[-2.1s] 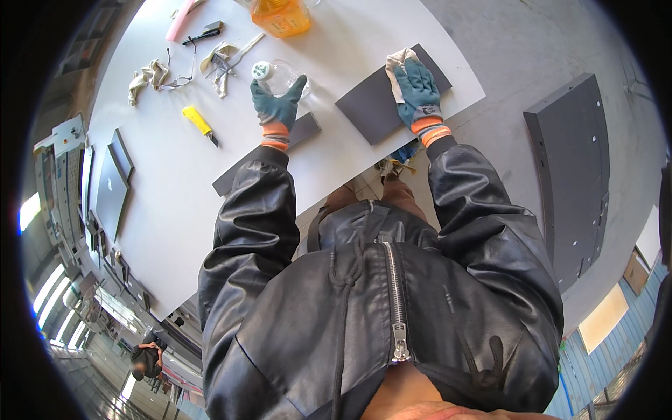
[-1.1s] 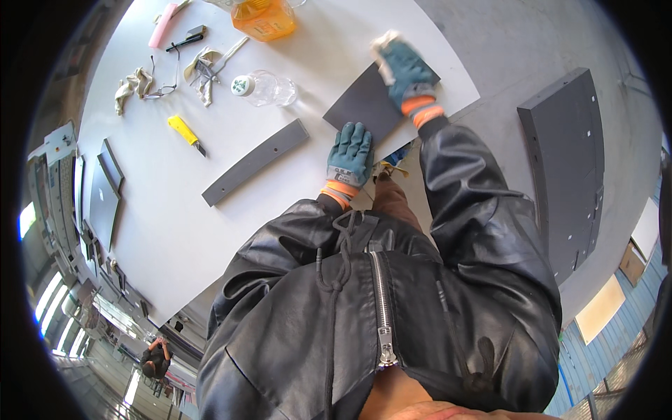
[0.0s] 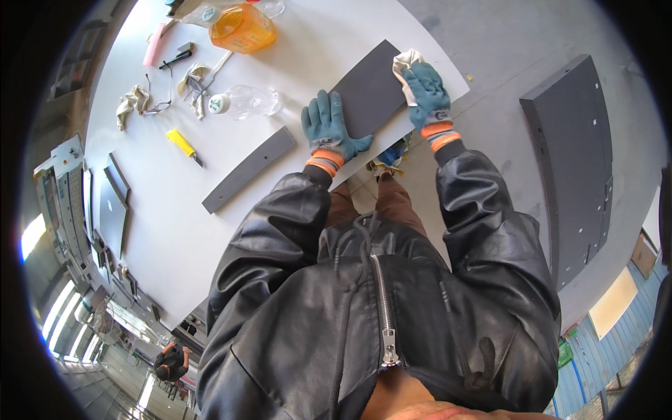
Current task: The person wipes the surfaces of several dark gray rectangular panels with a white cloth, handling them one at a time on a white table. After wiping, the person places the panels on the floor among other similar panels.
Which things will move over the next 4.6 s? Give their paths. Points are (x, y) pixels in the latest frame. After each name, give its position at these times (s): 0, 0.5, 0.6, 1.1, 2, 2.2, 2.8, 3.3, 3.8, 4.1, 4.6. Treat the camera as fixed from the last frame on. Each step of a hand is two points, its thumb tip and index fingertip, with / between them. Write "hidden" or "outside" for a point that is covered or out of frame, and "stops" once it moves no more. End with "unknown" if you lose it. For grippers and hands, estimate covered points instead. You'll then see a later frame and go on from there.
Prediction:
wide dark gray panel: (370, 94) (368, 94) (372, 94) (371, 88) (369, 93) (365, 92) (371, 101) (384, 101) (383, 97) (378, 100) (374, 100)
white wiping cloth: (405, 67) (399, 57) (381, 63) (339, 93) (344, 70) (351, 86) (408, 54) (356, 92) (352, 85) (392, 54) (386, 60)
left hand: (368, 134)/(334, 95) (369, 135)/(334, 96) (369, 136)/(334, 96) (366, 132)/(329, 97) (367, 134)/(323, 102) (374, 132)/(322, 104) (358, 120)/(372, 73) (361, 134)/(349, 80) (367, 137)/(339, 83) stops
right hand: (404, 86)/(399, 68) (396, 77)/(395, 57) (373, 92)/(368, 71) (354, 113)/(342, 91) (351, 95)/(338, 79) (365, 103)/(348, 87) (413, 62)/(406, 47) (359, 111)/(354, 88) (355, 111)/(348, 87) (382, 76)/(379, 57) (374, 90)/(370, 68)

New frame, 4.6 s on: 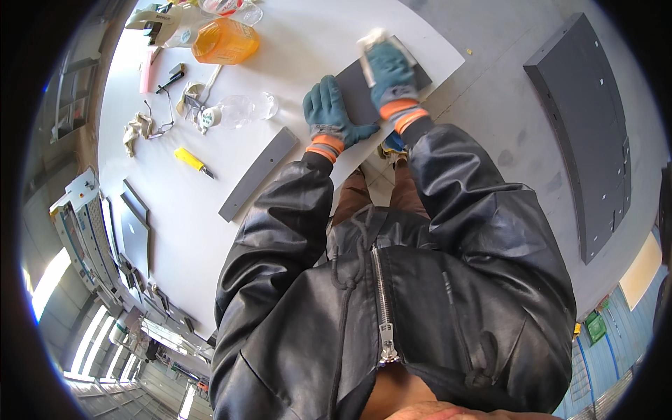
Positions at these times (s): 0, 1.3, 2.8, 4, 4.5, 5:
white wiping cloth: (372, 45) (375, 40) (419, 38) (351, 35) (379, 45) (359, 42)
left hand: (372, 127)/(328, 78) (373, 129)/(338, 83) (372, 129)/(339, 82) (332, 127)/(347, 118) (333, 123)/(345, 115) (333, 124)/(342, 116)
right hand: (367, 77)/(357, 57) (385, 63)/(374, 48) (428, 41)/(421, 37) (362, 52)/(348, 37) (393, 67)/(382, 50) (366, 55)/(357, 42)

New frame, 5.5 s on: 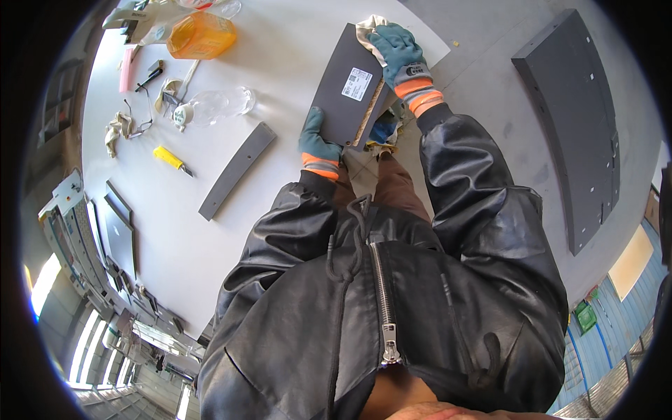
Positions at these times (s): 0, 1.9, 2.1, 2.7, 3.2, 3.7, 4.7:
wide dark gray panel: (352, 87) (363, 53) (363, 55) (370, 56) (367, 56) (357, 62) (441, 12)
white wiping cloth: (370, 33) (434, 71) (353, 53) (374, 31) (420, 24) (379, 26) (342, 69)
left hand: (315, 111)/(323, 104) (380, 98)/(379, 53) (331, 77)/(337, 18) (342, 97)/(331, 45) (341, 106)/(324, 54) (342, 103)/(321, 55) (424, 82)/(399, 36)
right hand: (379, 51)/(370, 35) (432, 88)/(432, 63) (365, 82)/(350, 56) (384, 50)/(381, 27) (425, 34)/(416, 17) (394, 50)/(385, 32) (456, 69)/(441, 48)

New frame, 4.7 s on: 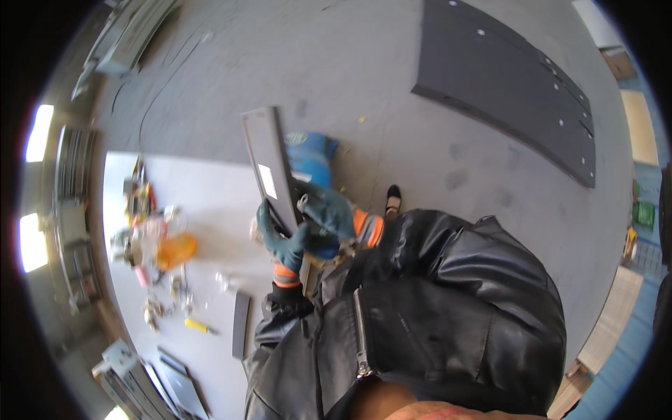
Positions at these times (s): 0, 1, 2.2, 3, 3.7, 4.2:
wide dark gray panel: (272, 171) (364, 32) (373, 34) (244, 163) (235, 170) (235, 170)
narrow dark gray panel: (240, 324) (240, 324) (240, 324) (240, 324) (240, 324) (248, 311)
white wiping cloth: (256, 229) (256, 229) (256, 229) (256, 229) (287, 207) (277, 206)
left hand: (301, 221)/(271, 199) (350, 64)/(334, 29) (376, 13)/(377, 23) (447, 122)/(440, 122) (361, 291)/(360, 297) (268, 341)/(251, 342)
right hand: (308, 201)/(295, 189) (366, 32)/(358, 36) (369, 35)/(372, 45) (224, 162)/(224, 169) (301, 224)/(274, 218) (288, 210)/(267, 208)

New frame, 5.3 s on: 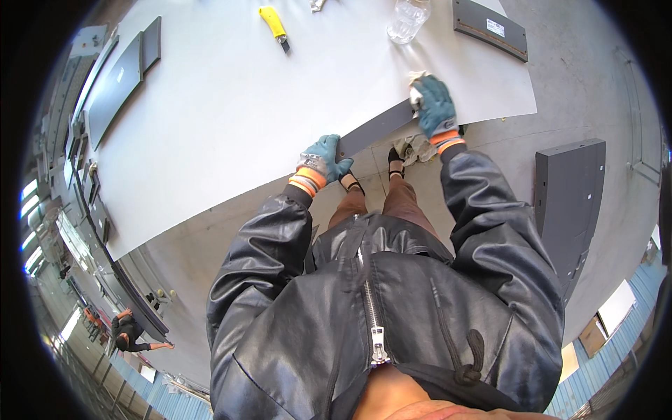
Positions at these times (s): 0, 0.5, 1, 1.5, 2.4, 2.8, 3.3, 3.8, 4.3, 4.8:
narrow dark gray panel: (378, 127) (383, 126) (380, 125) (381, 125) (378, 126) (380, 122) (377, 123) (361, 127) (367, 126) (368, 128)
white wiping cloth: (419, 89) (390, 118) (412, 105) (404, 100) (420, 88) (379, 114) (392, 105) (442, 74) (453, 75) (453, 75)
left hand: (349, 161)/(336, 136) (348, 161)/(335, 138) (350, 158)/(336, 136) (353, 158)/(338, 137) (351, 157)/(336, 135) (349, 156)/(334, 136) (348, 156)/(333, 139) (331, 164)/(318, 146) (329, 164)/(318, 147) unknown
right hand: (421, 98)/(418, 84) (374, 143)/(365, 124) (395, 127)/(386, 115) (393, 117)/(394, 111) (412, 105)/(407, 91) (379, 126)/(365, 114) (388, 118)/(379, 106) (437, 91)/(435, 71) (418, 87)/(419, 84) (407, 87)/(413, 85)

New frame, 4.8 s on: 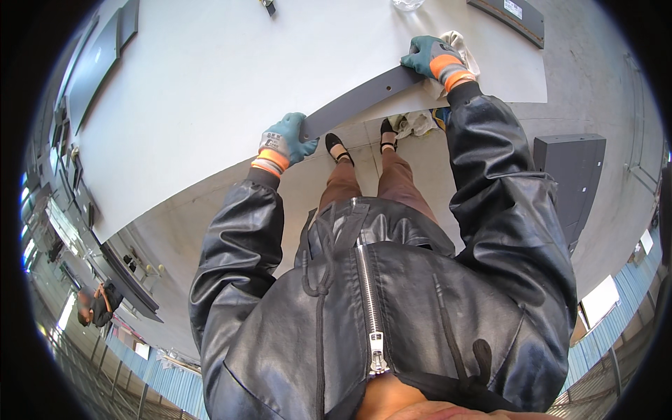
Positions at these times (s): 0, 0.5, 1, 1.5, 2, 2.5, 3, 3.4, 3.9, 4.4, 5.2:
narrow dark gray panel: (359, 100) (358, 99) (358, 93) (355, 96) (352, 94) (348, 107) (343, 111) (344, 112) (346, 116) (349, 118) (347, 122)
white wiping cloth: (459, 50) (459, 50) (433, 54) (400, 61) (380, 72) (324, 139) (387, 43) (361, 98) (369, 70) (380, 46) (371, 67)
right hand: (407, 59)/(413, 56) (403, 52)/(414, 54) (429, 61)/(425, 43) (394, 79)/(391, 57) (363, 84)/(353, 67) (332, 150)/(312, 131) (394, 43)/(383, 30) (336, 124)/(319, 107) (350, 96)/(344, 75) (376, 54)/(373, 38) (366, 87)/(361, 64)

